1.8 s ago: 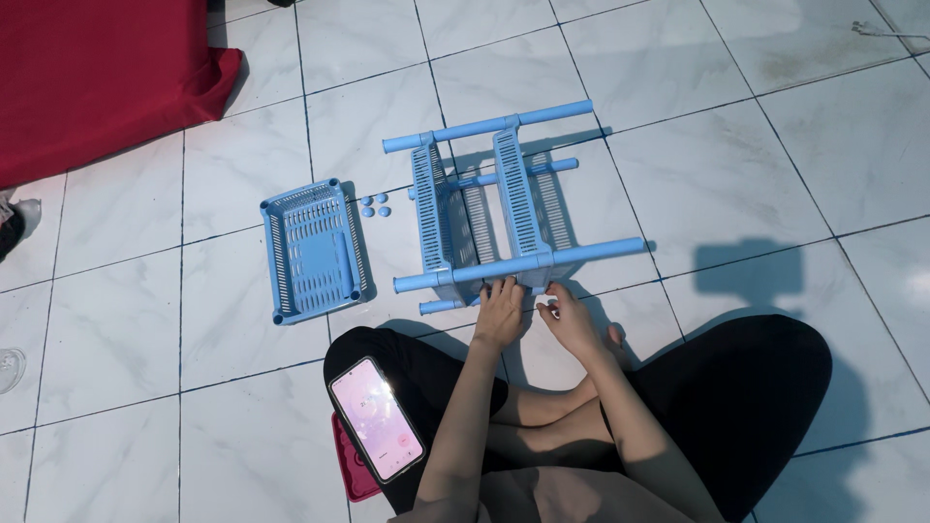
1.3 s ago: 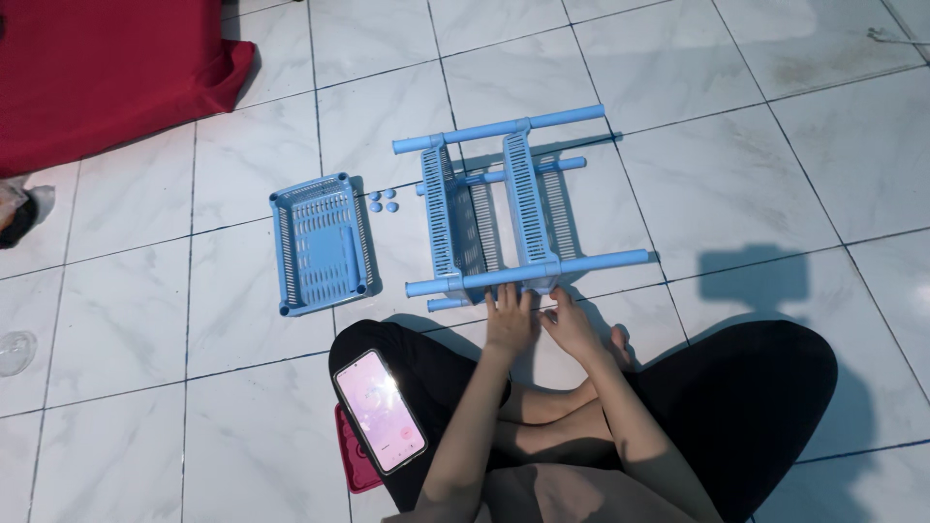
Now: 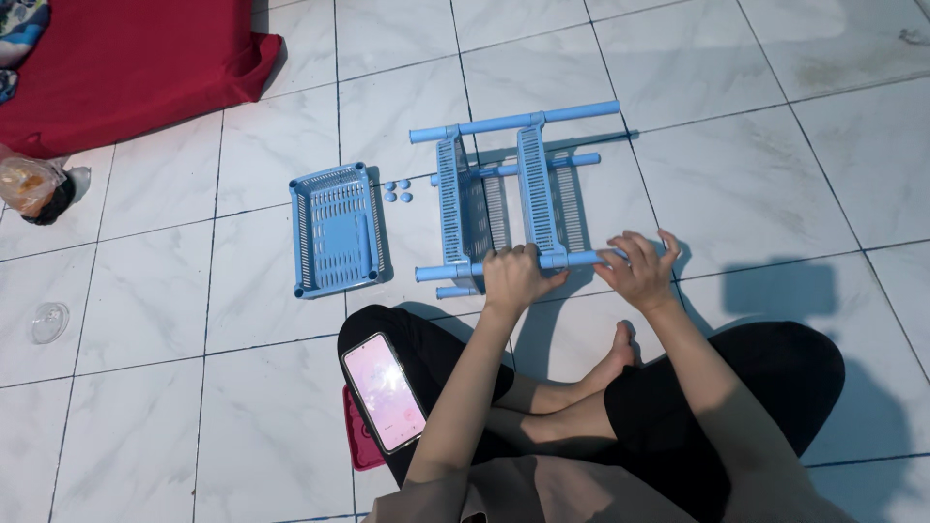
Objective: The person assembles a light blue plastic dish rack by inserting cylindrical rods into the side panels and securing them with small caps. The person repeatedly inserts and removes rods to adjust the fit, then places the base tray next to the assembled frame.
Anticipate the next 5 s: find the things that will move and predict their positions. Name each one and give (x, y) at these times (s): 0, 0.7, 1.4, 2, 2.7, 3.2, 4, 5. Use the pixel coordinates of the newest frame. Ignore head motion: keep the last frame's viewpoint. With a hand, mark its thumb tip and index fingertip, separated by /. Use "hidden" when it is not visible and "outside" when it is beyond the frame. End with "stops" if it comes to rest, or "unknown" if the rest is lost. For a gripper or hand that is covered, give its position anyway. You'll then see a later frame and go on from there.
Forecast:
light blue plastic rod: (616, 254) (615, 255) (618, 262) (620, 260) (648, 273) (640, 269) (595, 282) (340, 234)
left hand: (566, 273)/(530, 267) (566, 272)/(529, 270) (570, 276)/(535, 268) (568, 272)/(534, 267) (571, 270)/(532, 266) (569, 272)/(533, 267) (569, 277)/(531, 266) (582, 283)/(558, 262)
right hand: (591, 260)/(604, 254) (581, 251)/(613, 259) (614, 285)/(624, 279) (594, 275)/(583, 249) (625, 269)/(621, 261) (619, 269)/(617, 262) (574, 285)/(574, 274) (327, 236)/(330, 221)

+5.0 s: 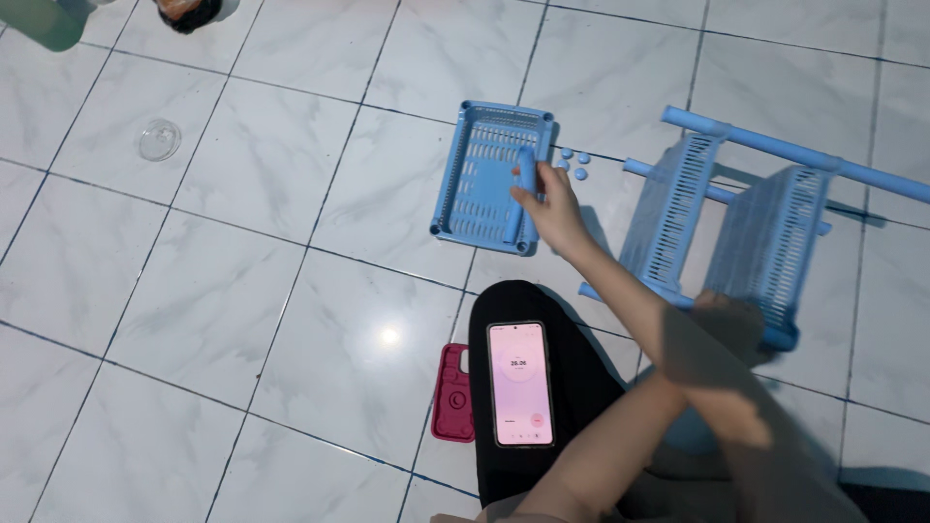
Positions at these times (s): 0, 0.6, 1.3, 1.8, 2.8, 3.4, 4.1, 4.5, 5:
light blue plastic rack frame: (719, 232) (719, 236) (718, 232) (712, 237) (716, 236) (724, 237) (734, 235) (738, 235) (705, 223)
light blue plastic rod: (520, 193) (509, 208) (508, 205) (507, 208) (534, 215) stops
light blue plastic rod: (886, 182) (840, 168) (839, 162) (878, 179) (902, 181) outside outside outside (923, 245)
light blue plastic rod: (818, 225) hidden hidden (821, 223) (831, 229) (868, 219) (892, 213) (906, 205) (921, 161)
left hand: (769, 364)/(746, 327) (768, 361)/(745, 344) (770, 358)/(749, 346) (768, 367)/(743, 333) (760, 335)/(727, 318) (771, 363)/(730, 342) (775, 368)/(730, 349) (769, 367)/(733, 349) (704, 354)/(695, 333)
right hand: (512, 191)/(518, 174) (498, 206)/(517, 190) (504, 209)/(532, 173) (500, 193)/(541, 155) (767, 333)/(800, 313) (764, 346)/(763, 326) (756, 356)/(761, 330) (756, 358)/(760, 331) (700, 347)/(712, 329)

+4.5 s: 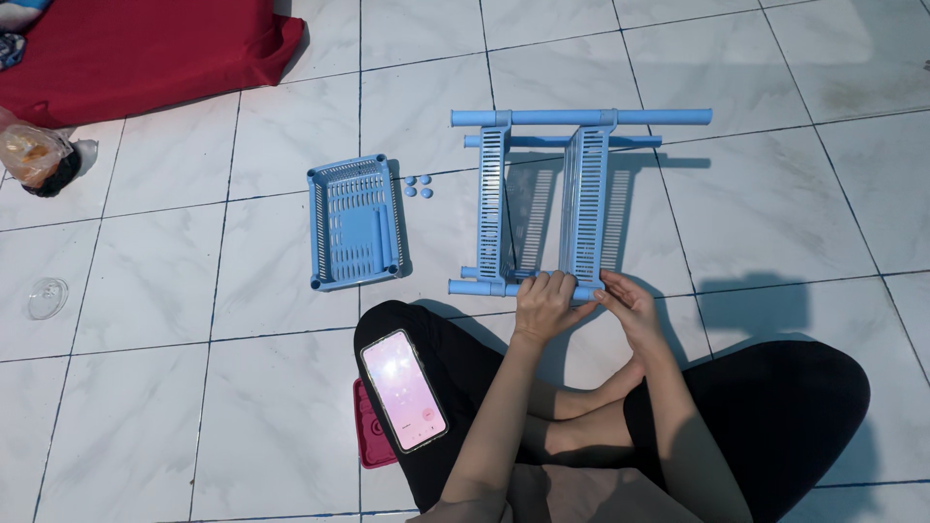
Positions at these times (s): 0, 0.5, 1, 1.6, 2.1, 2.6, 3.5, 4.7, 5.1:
light blue plastic rack frame: (541, 205) (529, 203) (520, 215) (521, 230) (522, 235) (518, 237) (526, 223) stops
light blue plastic rod: (664, 116) (671, 165) (663, 219) (662, 263) (665, 265) (659, 268) (662, 261) (685, 294) (669, 301)
light blue plastic rod: (629, 142) (639, 108) (633, 124) (639, 148) (639, 151) (633, 154) (650, 150) stops
left hand: (596, 298)/(565, 294) (563, 308)/(549, 293) (554, 308)/(541, 291) (545, 313)/(537, 297) (575, 317)/(571, 301) (599, 286)/(546, 262) (595, 282)/(544, 268) stops
right hand: (598, 295)/(598, 272) (574, 304)/(579, 286) (565, 304)/(569, 292) (563, 309)/(564, 297) (567, 308)/(570, 297) (565, 311)/(578, 291) (647, 285)/(664, 260) (644, 281)/(654, 289) (629, 289)/(637, 297)

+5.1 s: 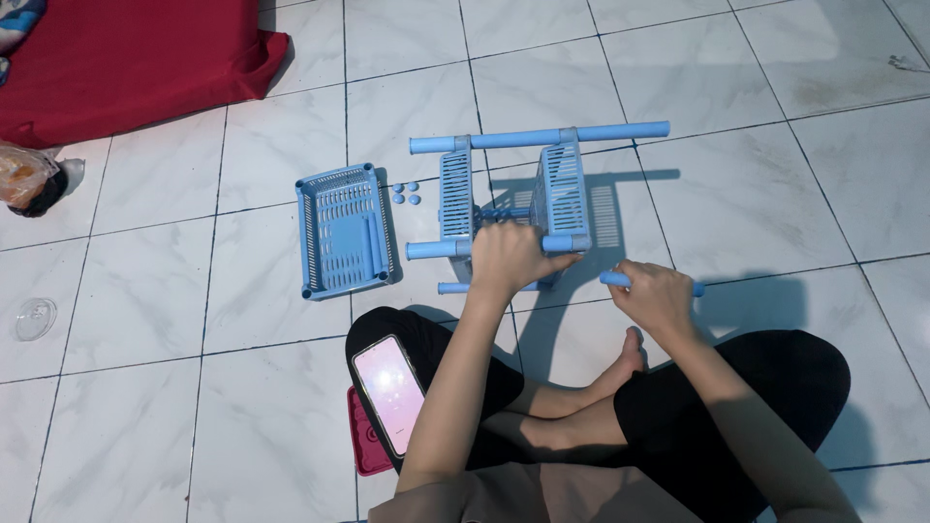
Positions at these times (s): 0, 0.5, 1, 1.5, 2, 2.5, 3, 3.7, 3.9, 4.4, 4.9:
light blue plastic rack frame: (509, 208) (514, 202) (519, 195) (531, 197) (532, 189) (523, 193) (528, 199) (512, 195) (507, 198) (517, 219) (529, 217)
light blue plastic rod: (652, 283) (566, 310) (410, 269) (358, 244) (362, 245) (356, 247) stops
light blue plastic rod: (623, 131) (617, 123) (618, 126) hidden hidden hidden hidden (614, 120) (616, 123) (641, 138) (671, 175)
left hand: (580, 261)/(528, 253) (586, 253)/(533, 249) (593, 251)/(551, 250) (603, 243)/(580, 264) (613, 235)/(598, 264) (601, 232)/(584, 268) (597, 242)/(578, 259) (576, 225)/(535, 256) (572, 226)/(528, 251) (577, 253)/(539, 270) (582, 284)/(545, 288)
right hand: (614, 274)/(623, 281) (533, 321)/(540, 313) (410, 280)/(403, 261) (351, 244)/(363, 218) (358, 254)/(362, 220) (353, 248)/(358, 223) (391, 261)/(389, 249) (566, 332)/(565, 309) (598, 303)/(605, 282) (624, 277)/(622, 252) (600, 287)/(600, 274)

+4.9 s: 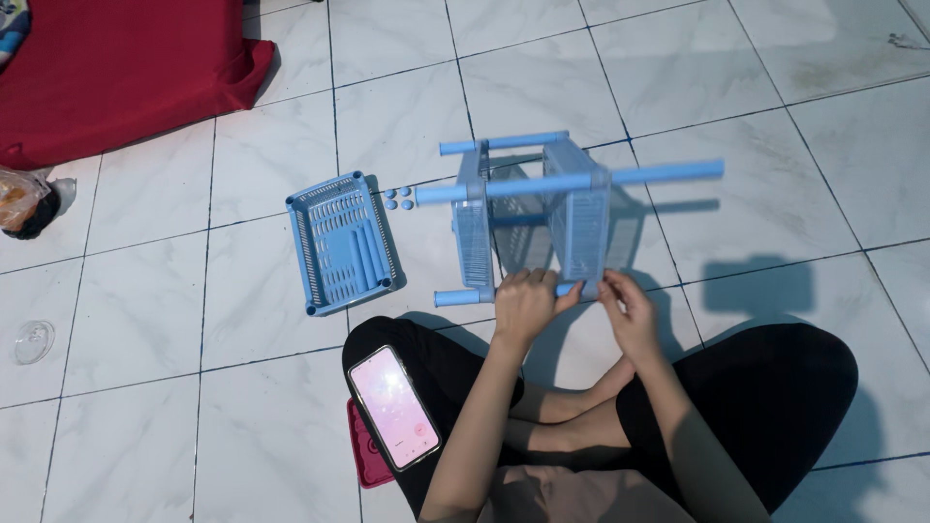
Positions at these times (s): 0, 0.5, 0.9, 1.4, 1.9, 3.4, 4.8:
light blue plastic rack frame: (526, 221) (506, 212) (503, 217) (501, 222) (494, 214) stops
light blue plastic rod: (666, 173) (633, 243) (628, 263) (625, 271) (615, 266) (619, 270) (598, 275)
left hand: (582, 286)/(546, 291) (551, 291)/(528, 290) (546, 296)/(524, 287) (546, 307)/(532, 285) (566, 292)/(524, 260) (572, 283)/(533, 281) (571, 287)/(535, 279)
right hand: (600, 287)/(599, 273) (571, 295)/(577, 286) (568, 300)/(573, 296) (571, 306)/(573, 296) (613, 288)/(631, 279) (583, 272)/(595, 275) (567, 282)/(574, 277)

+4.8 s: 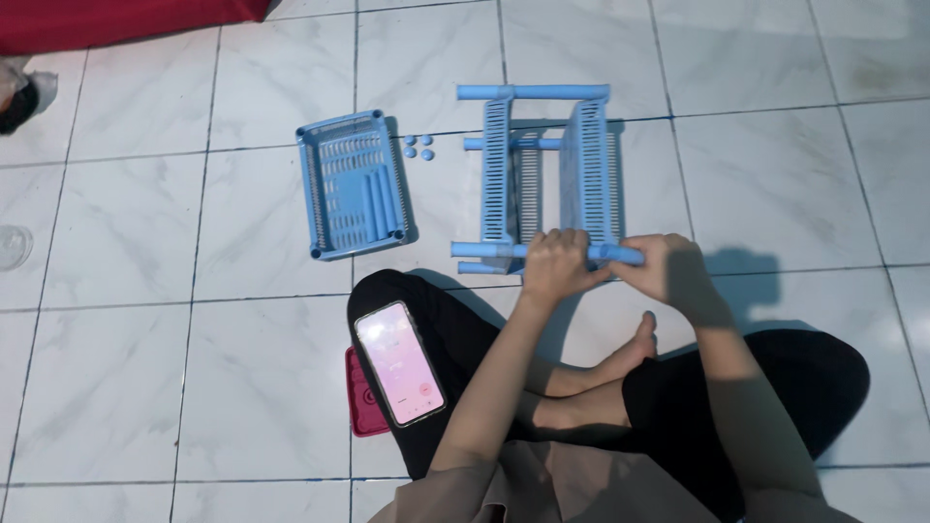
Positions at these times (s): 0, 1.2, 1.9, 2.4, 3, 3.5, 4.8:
light blue plastic rack frame: (542, 177) (554, 183) (561, 180) (558, 181) stops
light blue plastic rod: (648, 260) (366, 209) stops
left hand: (611, 268)/(574, 254) (619, 280)/(603, 256) (616, 282)/(601, 262) (614, 279)/(598, 261) (614, 274)/(597, 251) (610, 271)/(588, 251) (609, 272)/(588, 252)
right hand: (612, 262)/(619, 258) (354, 207)/(368, 177) (357, 221)/(361, 208) (359, 224)/(362, 209) (331, 254)/(319, 218) (537, 250)/(529, 243) (618, 266)/(613, 259)

